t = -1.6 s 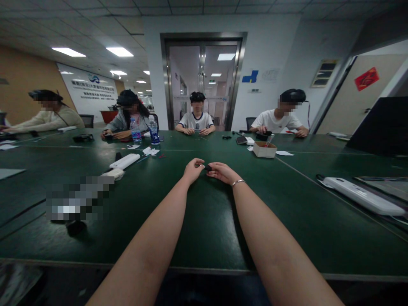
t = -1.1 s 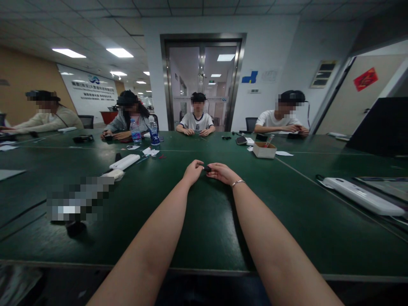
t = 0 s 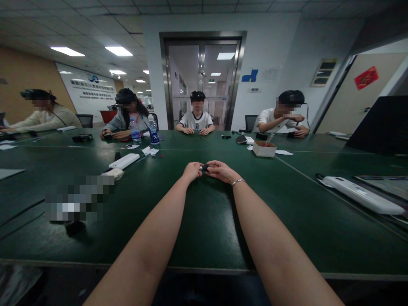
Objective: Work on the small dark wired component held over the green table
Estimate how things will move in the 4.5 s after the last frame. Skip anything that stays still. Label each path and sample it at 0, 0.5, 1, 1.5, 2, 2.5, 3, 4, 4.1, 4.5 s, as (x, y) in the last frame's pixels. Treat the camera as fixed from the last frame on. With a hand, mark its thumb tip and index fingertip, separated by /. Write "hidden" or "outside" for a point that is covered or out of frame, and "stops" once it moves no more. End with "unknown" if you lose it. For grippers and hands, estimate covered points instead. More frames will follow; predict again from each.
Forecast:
left hand: (199, 164)/(204, 166) (200, 161)/(204, 167) (203, 166)/(204, 163) (204, 166)/(203, 168) (204, 163)/(202, 173) (202, 162)/(201, 175) (200, 161)/(200, 174) (199, 162)/(200, 175) (198, 162)/(200, 175) (200, 162)/(200, 168)

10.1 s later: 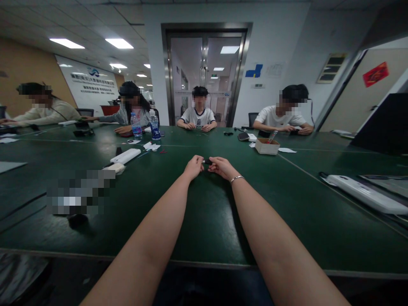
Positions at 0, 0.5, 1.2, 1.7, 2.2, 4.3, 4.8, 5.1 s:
left hand: (203, 158)/(204, 160) (203, 160)/(204, 159) (202, 161)/(206, 160) (203, 162)/(206, 160) (204, 163)/(205, 159) (226, 161)/(233, 158) (205, 160)/(206, 160) (204, 160)/(206, 160)

